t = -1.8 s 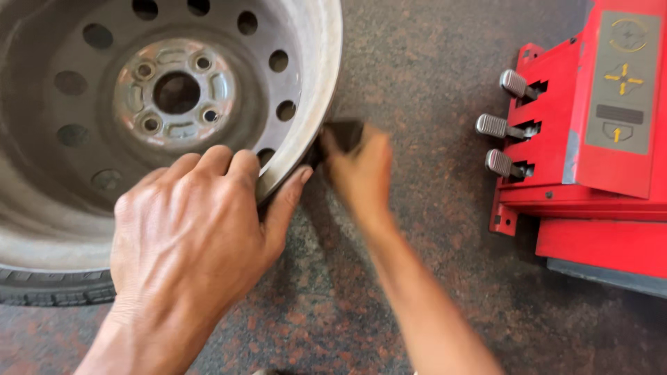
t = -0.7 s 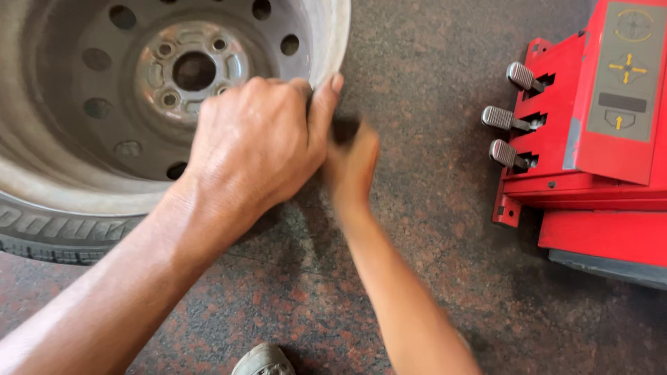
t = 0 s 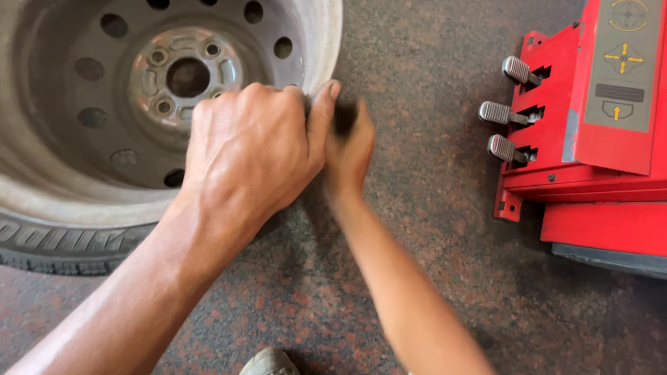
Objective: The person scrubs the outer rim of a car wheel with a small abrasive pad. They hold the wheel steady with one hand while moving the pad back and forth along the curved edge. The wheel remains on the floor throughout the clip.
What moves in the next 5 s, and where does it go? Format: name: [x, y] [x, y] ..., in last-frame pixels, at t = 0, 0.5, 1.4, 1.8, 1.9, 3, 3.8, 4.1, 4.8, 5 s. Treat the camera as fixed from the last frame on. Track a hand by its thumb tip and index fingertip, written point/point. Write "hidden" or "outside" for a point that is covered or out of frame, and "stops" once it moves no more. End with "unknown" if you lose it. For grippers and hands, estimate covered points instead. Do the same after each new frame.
small dark abrasive pad: [345, 117] [344, 32] [339, 114] [335, 123] [339, 112] [363, 73] [349, 132] [350, 92] [352, 71] [347, 129]
left hand: [333, 88]/[288, 134] [326, 88]/[279, 139] [329, 92]/[278, 142] [331, 86]/[279, 137] [337, 76]/[282, 126] [314, 97]/[277, 150] [329, 97]/[284, 152] [325, 95]/[281, 148] [323, 97]/[276, 152] [331, 85]/[281, 139]
right hand: [324, 95]/[333, 98] [323, 46]/[328, 41] [330, 114]/[328, 87] [333, 127]/[330, 95] [333, 129]/[322, 102] [369, 67]/[358, 65] [322, 108]/[334, 114] [321, 89]/[333, 84] [329, 91]/[335, 86] [331, 106]/[332, 100]

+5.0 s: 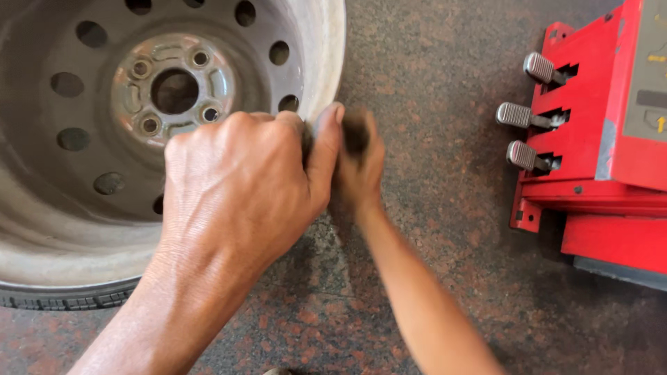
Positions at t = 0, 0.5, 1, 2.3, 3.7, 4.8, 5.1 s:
gray steel wheel rim: [173, 92] [175, 93] [171, 92] [183, 103] [188, 94] stops
small dark abrasive pad: [354, 135] [353, 102] [348, 141] [370, 58] [364, 81] [344, 180] [351, 171]
left hand: [339, 103]/[282, 160] [328, 109]/[276, 168] [329, 95]/[273, 163] [321, 171]/[254, 218] [308, 217]/[255, 226] [323, 180]/[260, 205] [315, 182]/[253, 208]
right hand: [337, 112]/[338, 103] [332, 99]/[338, 104] [322, 124]/[331, 117] [346, 77]/[357, 78] [333, 66]/[337, 57] [334, 139]/[347, 143] [337, 132]/[342, 129]

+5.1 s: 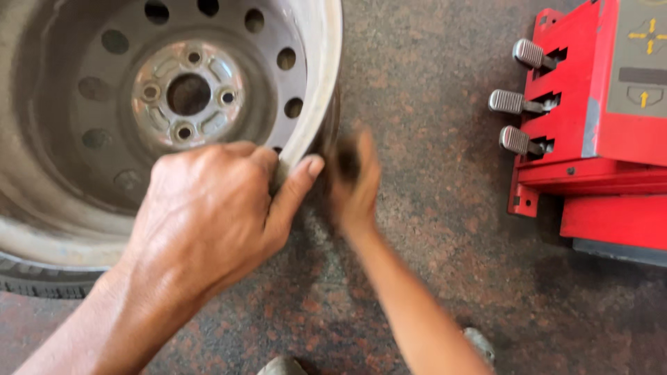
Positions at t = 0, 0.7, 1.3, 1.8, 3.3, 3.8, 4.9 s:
small dark abrasive pad: [347, 162] [355, 130] [352, 51] [358, 107] [340, 172] [357, 77] [349, 88]
left hand: [309, 168]/[252, 197] [300, 180]/[247, 207] [299, 180]/[248, 207] [306, 171]/[250, 203] [307, 163]/[254, 203] [317, 149]/[252, 192] [316, 148]/[258, 194]
right hand: [332, 124]/[337, 122] [332, 109]/[337, 99] [330, 72]/[330, 65] [333, 89]/[343, 89] [326, 135]/[335, 138] [335, 67]/[341, 63] [335, 99]/[334, 71]

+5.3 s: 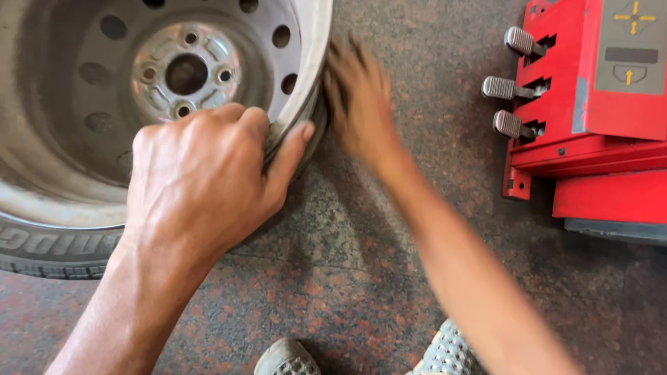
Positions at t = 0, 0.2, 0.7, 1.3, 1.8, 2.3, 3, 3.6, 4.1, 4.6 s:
gray steel wheel rim: [185, 74] [186, 75] [177, 68] stops
small dark abrasive pad: [341, 97] [338, 108] [332, 137] [339, 59] [338, 146] [346, 86] [347, 45] [348, 103] [341, 96] hidden
left hand: [306, 133]/[243, 156] [245, 184]/[176, 197] [311, 108]/[245, 147] [310, 130]/[249, 173] [307, 131]/[246, 174] [305, 125]/[247, 167] [305, 123]/[246, 164] [311, 129]/[251, 168] [306, 120]/[249, 161] [304, 131]/[245, 178]
right hand: [328, 88]/[327, 53] [323, 148]/[329, 108] [321, 142]/[322, 100] [330, 90]/[321, 65] [326, 125]/[323, 93] [321, 106]/[321, 71] [319, 56]/[328, 45] [327, 85]/[339, 76] [326, 95]/[326, 71] [326, 104]/[325, 66]

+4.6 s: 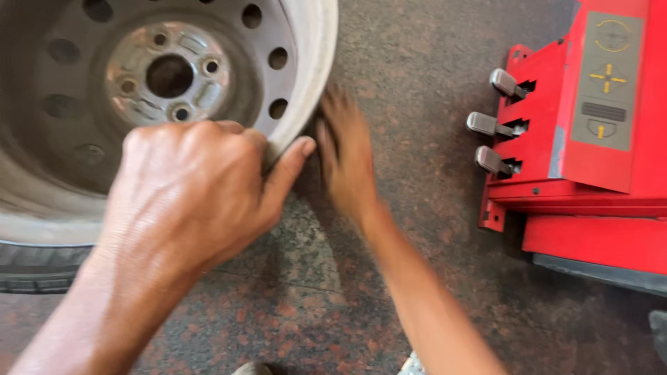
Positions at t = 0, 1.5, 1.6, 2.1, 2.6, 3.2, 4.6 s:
small dark abrasive pad: hidden hidden hidden [330, 168] [348, 61] [339, 139] [331, 104]
left hand: [297, 154]/[230, 195] [299, 151]/[233, 186] [309, 145]/[235, 183] [296, 145]/[228, 181] [303, 151]/[232, 187] [308, 149]/[238, 183] [304, 150]/[235, 190]
right hand: [318, 124]/[320, 86] [319, 134]/[319, 100] [324, 114]/[320, 84] [308, 149]/[317, 128] [322, 80]/[328, 74] [318, 108]/[330, 105] [315, 104]/[313, 77]

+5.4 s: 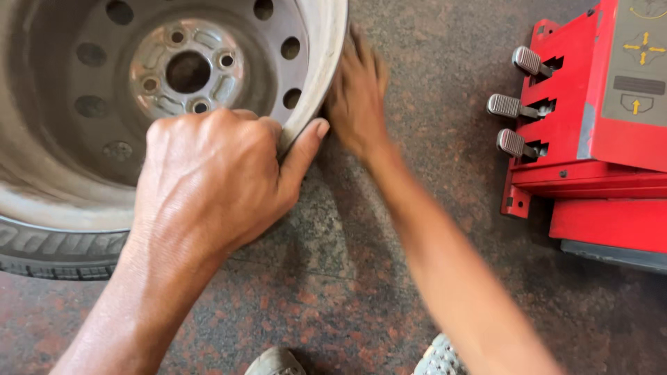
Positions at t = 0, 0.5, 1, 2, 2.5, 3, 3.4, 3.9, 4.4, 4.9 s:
small dark abrasive pad: hidden hidden hidden [363, 83] [356, 84] [342, 152] [345, 139] [355, 82] [346, 129] [355, 82]
left hand: [317, 131]/[250, 175] [322, 128]/[255, 170] [321, 137]/[255, 175] [260, 181]/[197, 198] [286, 158]/[231, 176] [297, 166]/[225, 196] [301, 169]/[228, 199] [294, 173]/[219, 198] [306, 173]/[228, 190] [298, 180]/[222, 198]
right hand: [331, 83]/[327, 60] [334, 128]/[337, 90] [327, 138]/[329, 101] [337, 82]/[341, 82] [334, 89]/[341, 94] [334, 112]/[336, 109] [334, 107]/[341, 112] [332, 91]/[337, 96] [331, 107]/[339, 107] [336, 90]/[346, 76]

